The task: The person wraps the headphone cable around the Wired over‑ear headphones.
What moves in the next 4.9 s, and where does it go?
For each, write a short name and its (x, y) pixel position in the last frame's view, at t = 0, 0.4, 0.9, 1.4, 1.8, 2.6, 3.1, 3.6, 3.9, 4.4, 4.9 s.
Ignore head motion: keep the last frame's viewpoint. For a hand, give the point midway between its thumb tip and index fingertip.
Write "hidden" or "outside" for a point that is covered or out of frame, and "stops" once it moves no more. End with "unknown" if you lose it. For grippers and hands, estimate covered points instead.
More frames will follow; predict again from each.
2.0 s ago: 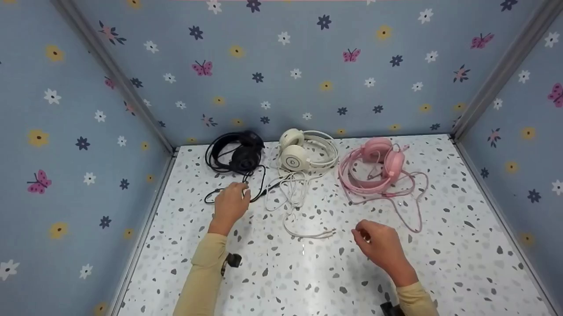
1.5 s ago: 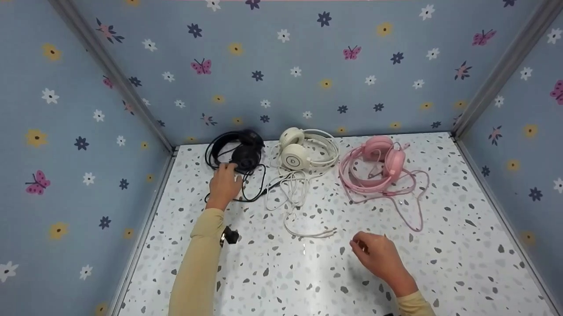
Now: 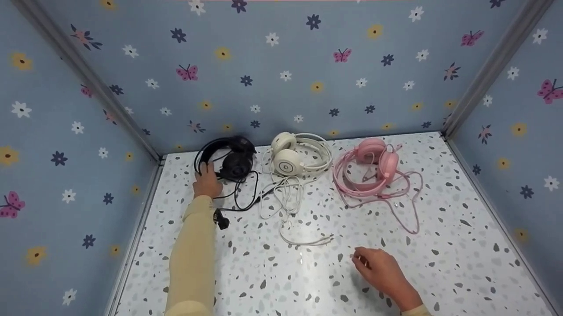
black wired over-ear headphones: (226, 158) (225, 159) (226, 158) (223, 169) (221, 178) (239, 209) (277, 231) (306, 248) (311, 248) (301, 241) (313, 259)
left hand: (209, 167) (209, 168) (212, 170) (221, 188) (219, 193) (219, 227) (247, 247) (271, 256) (272, 256) (255, 247) (277, 257)
right hand: (346, 256) (347, 256) (351, 257) (346, 262) (343, 266) (329, 267) (322, 232) (332, 217) (374, 208) (399, 199) (344, 223)

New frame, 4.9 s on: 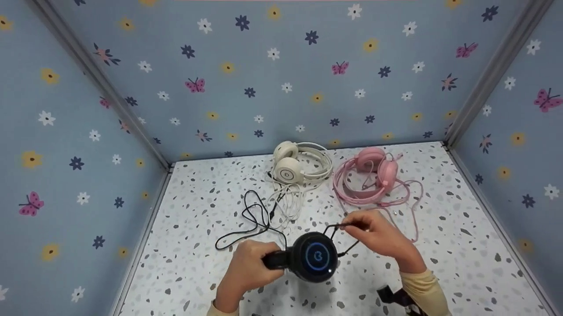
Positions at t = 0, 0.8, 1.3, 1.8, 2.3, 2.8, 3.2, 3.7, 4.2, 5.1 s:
black wired over-ear headphones: (306, 258) (298, 258) (242, 244) (216, 235) (250, 255) (232, 243) (269, 241) (295, 236) (297, 228) (293, 249)
left hand: (272, 257) (265, 261) (209, 248) (189, 246) (209, 257) (197, 249) (236, 246) (265, 242) (254, 240) (244, 248)
right hand: (338, 225) (354, 228) (439, 201) unknown

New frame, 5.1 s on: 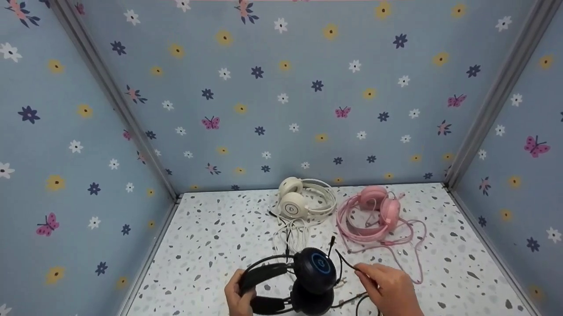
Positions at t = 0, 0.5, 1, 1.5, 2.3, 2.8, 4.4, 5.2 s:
black wired over-ear headphones: (296, 281) (295, 274) (300, 294) (278, 276) (270, 274) (283, 233) (294, 244) (305, 256)
left hand: (248, 280) (247, 278) (251, 279) (227, 273) (221, 275) (233, 246) (243, 245) (266, 251)
right hand: (347, 267) (342, 261) (331, 225) (353, 200) (376, 204) (319, 261) (315, 264) (320, 291)

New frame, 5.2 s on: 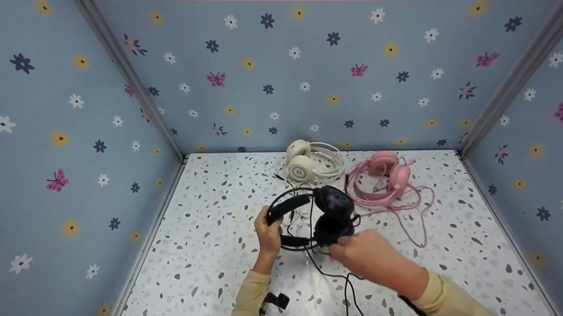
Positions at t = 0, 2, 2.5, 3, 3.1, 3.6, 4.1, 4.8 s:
black wired over-ear headphones: (314, 218) (323, 169) (322, 176) (322, 185) (321, 188) (318, 207) (302, 199) (302, 190)
left hand: (275, 212) (275, 169) (279, 171) (280, 175) (280, 177) (278, 185) (265, 182) (256, 176)
right hand: (329, 251) (325, 228) (357, 209) (372, 172) (378, 163) (378, 188) (373, 168) (388, 146)

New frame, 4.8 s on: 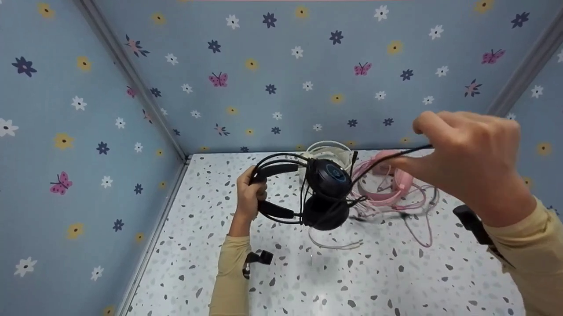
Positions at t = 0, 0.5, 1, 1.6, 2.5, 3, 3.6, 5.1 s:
black wired over-ear headphones: (306, 191) (319, 207) (328, 244) (326, 236) (310, 179) (297, 184) (313, 205) (339, 253)
left hand: (259, 177) (278, 183) (286, 203) (277, 191) (264, 181) (260, 185) (275, 196) (294, 218)
right hand: (395, 148) (401, 152) (387, 125) (384, 134) (353, 215) (346, 246) (370, 220) (377, 201)

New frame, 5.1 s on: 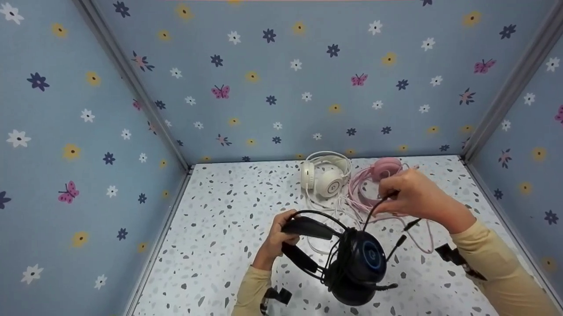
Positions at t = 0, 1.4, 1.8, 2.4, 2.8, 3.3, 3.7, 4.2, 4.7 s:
black wired over-ear headphones: (339, 258) (327, 236) (319, 219) (312, 217) (320, 238) (317, 238) (316, 237) (312, 230) (303, 227)
left hand: (294, 224) (279, 221) (270, 218) (269, 217) (281, 224) (280, 229) (280, 231) (276, 231) (265, 233)

